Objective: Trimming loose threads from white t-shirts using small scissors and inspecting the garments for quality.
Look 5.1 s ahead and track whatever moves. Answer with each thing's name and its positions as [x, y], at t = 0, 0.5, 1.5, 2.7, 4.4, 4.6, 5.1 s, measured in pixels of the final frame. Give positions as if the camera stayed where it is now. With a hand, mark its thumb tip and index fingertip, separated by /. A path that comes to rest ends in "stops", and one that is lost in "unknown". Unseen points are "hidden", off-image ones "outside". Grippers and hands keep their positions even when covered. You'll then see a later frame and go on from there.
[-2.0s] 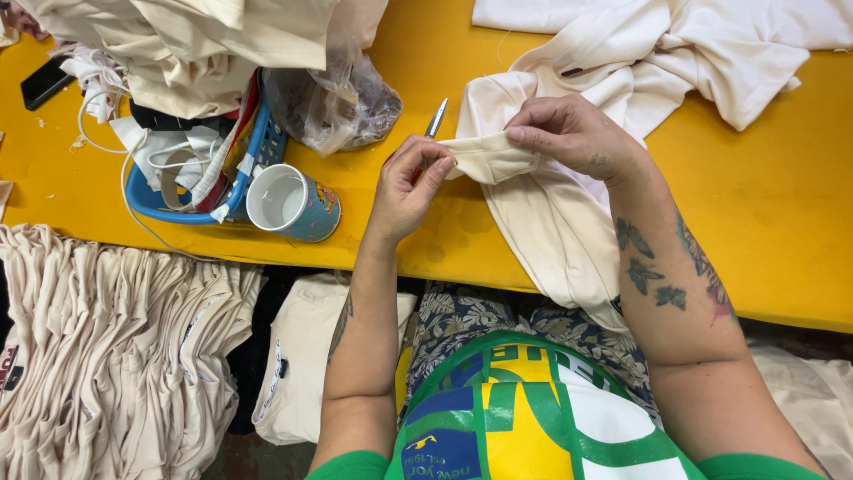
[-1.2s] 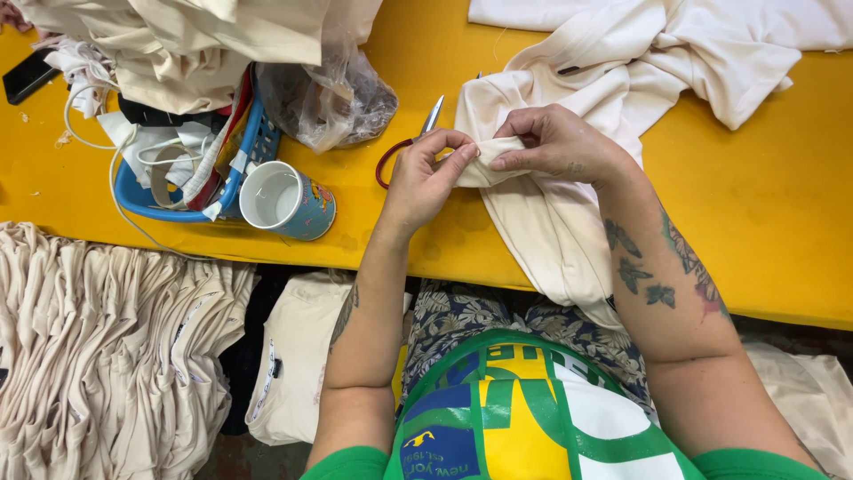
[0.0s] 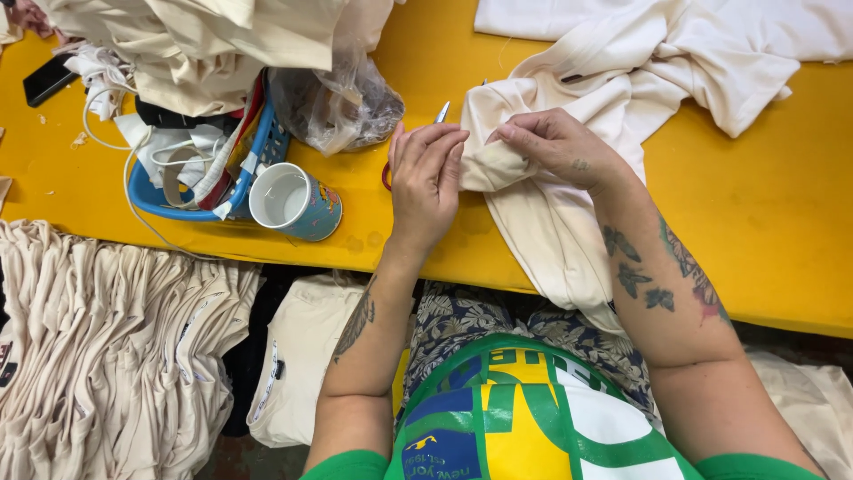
cream t-shirt with black label: [562, 180] [537, 183] [527, 183] [530, 185] [650, 171] [650, 171] [658, 161]
small black thread snips: hidden hidden hidden hidden [488, 92] [451, 90] [436, 88]
left hand: [461, 149]/[470, 134] [440, 160]/[438, 139] [408, 210]/[411, 209] [418, 197]/[425, 195] [506, 129]/[501, 106] [485, 107]/[471, 100] [444, 101]/[446, 87]
right hand: [496, 134]/[489, 150] [493, 163]/[494, 152] [492, 137]/[504, 139] [490, 124]/[500, 127] outside [656, 63]/[724, 25] [735, 25]/outside

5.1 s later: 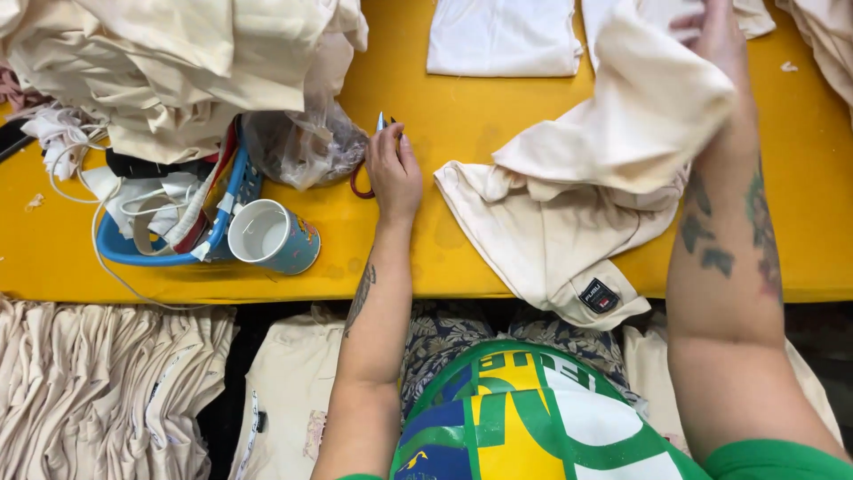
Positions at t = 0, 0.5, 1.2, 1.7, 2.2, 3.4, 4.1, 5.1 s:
cream t-shirt with black label: [600, 173] [592, 199] [609, 195] [563, 177] [528, 207] [567, 222] [570, 233] [552, 224]
small black thread snips: [393, 127] [401, 163] stops
left hand: [402, 137]/[402, 124] [465, 150]/[466, 155] [598, 179]/[598, 174] [487, 119]/[491, 106] [490, 107]/[499, 105] [489, 128]/[486, 100] [493, 130]/[499, 127] [520, 139]/[515, 127]
right hand: [641, 55]/[665, 17] [664, 181]/[671, 180] [649, 197]/[670, 177] [541, 172]/[552, 155] [533, 135]/[503, 118] [540, 123]/[554, 88] [549, 120]/[559, 96] [528, 143]/[520, 120]

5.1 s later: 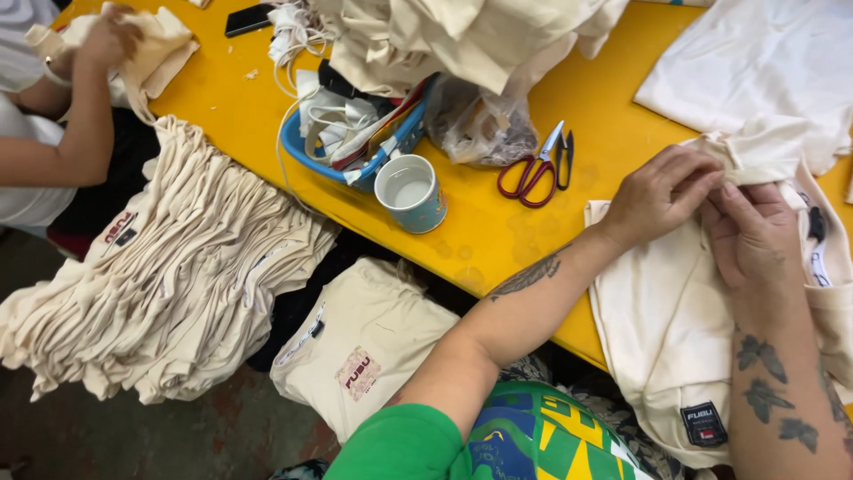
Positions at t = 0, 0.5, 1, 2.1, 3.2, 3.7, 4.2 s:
cream t-shirt with black label: [700, 280] [695, 280] [700, 283] [720, 291] [701, 269] [692, 262] [685, 263]
left hand: [716, 181]/[717, 167] [708, 178]/[709, 168] [708, 177]/[707, 168] [703, 168]/[702, 162] [697, 161]/[697, 152] [697, 163]/[698, 127] [690, 154]/[703, 119]
right hand: [724, 189]/[726, 162] [727, 186]/[719, 163] [723, 187]/[715, 164] [720, 191]/[721, 162] [720, 186]/[705, 165] [713, 183]/[694, 167] [704, 182]/[686, 167]

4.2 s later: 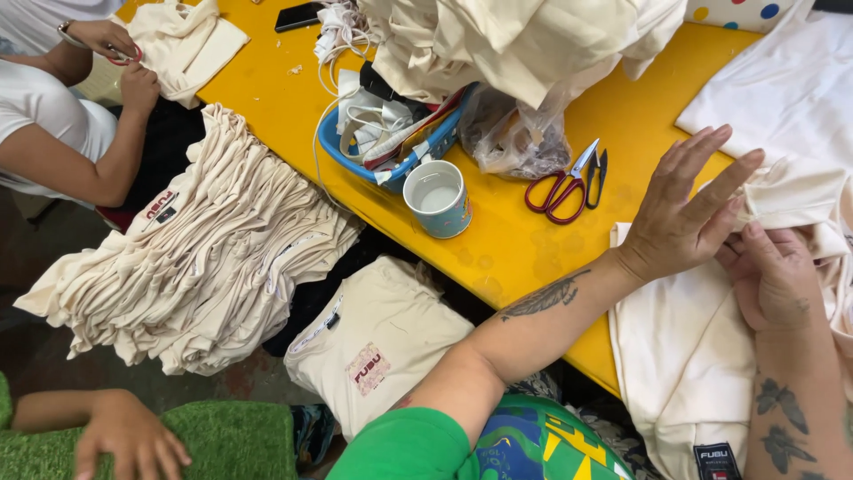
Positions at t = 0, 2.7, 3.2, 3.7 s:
cream t-shirt with black label: [720, 307] [695, 297] [688, 314] [685, 313]
left hand: [736, 196]/[755, 163] [736, 208]/[740, 192] [725, 202]/[724, 197] [726, 213]/[725, 166]

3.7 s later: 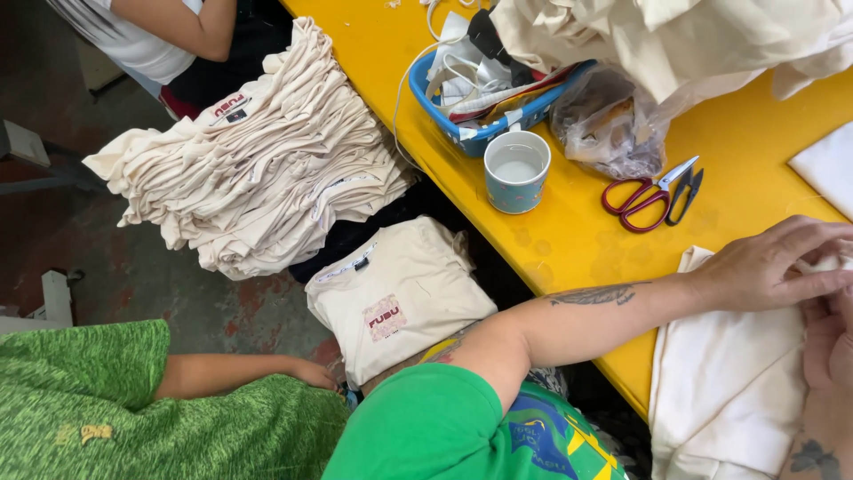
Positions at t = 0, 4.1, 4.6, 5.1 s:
cream t-shirt with black label: [746, 367] [755, 361] [751, 357] [776, 365]
left hand: [841, 280]/outside [825, 279]/[852, 242] [821, 276]/[848, 239] [831, 276]/outside

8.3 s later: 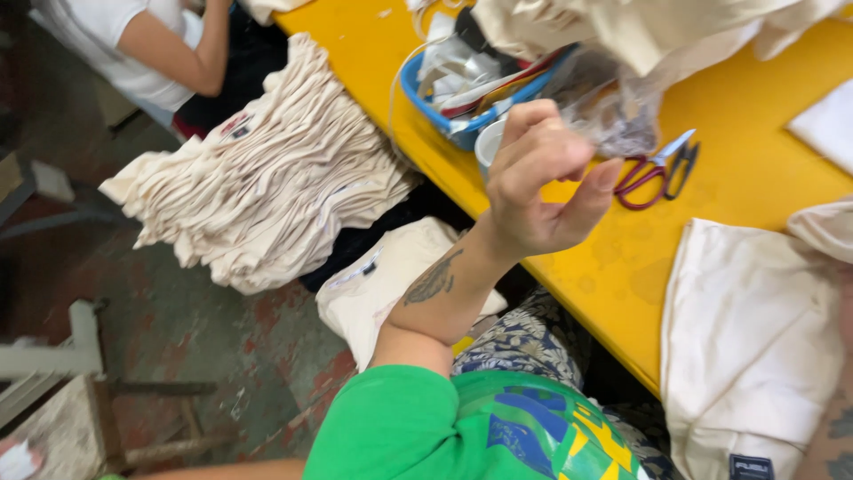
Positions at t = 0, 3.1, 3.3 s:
cream t-shirt with black label: hidden [763, 318] [801, 339]
left hand: [610, 164]/[589, 152] [779, 117]/[852, 23] [780, 139]/outside

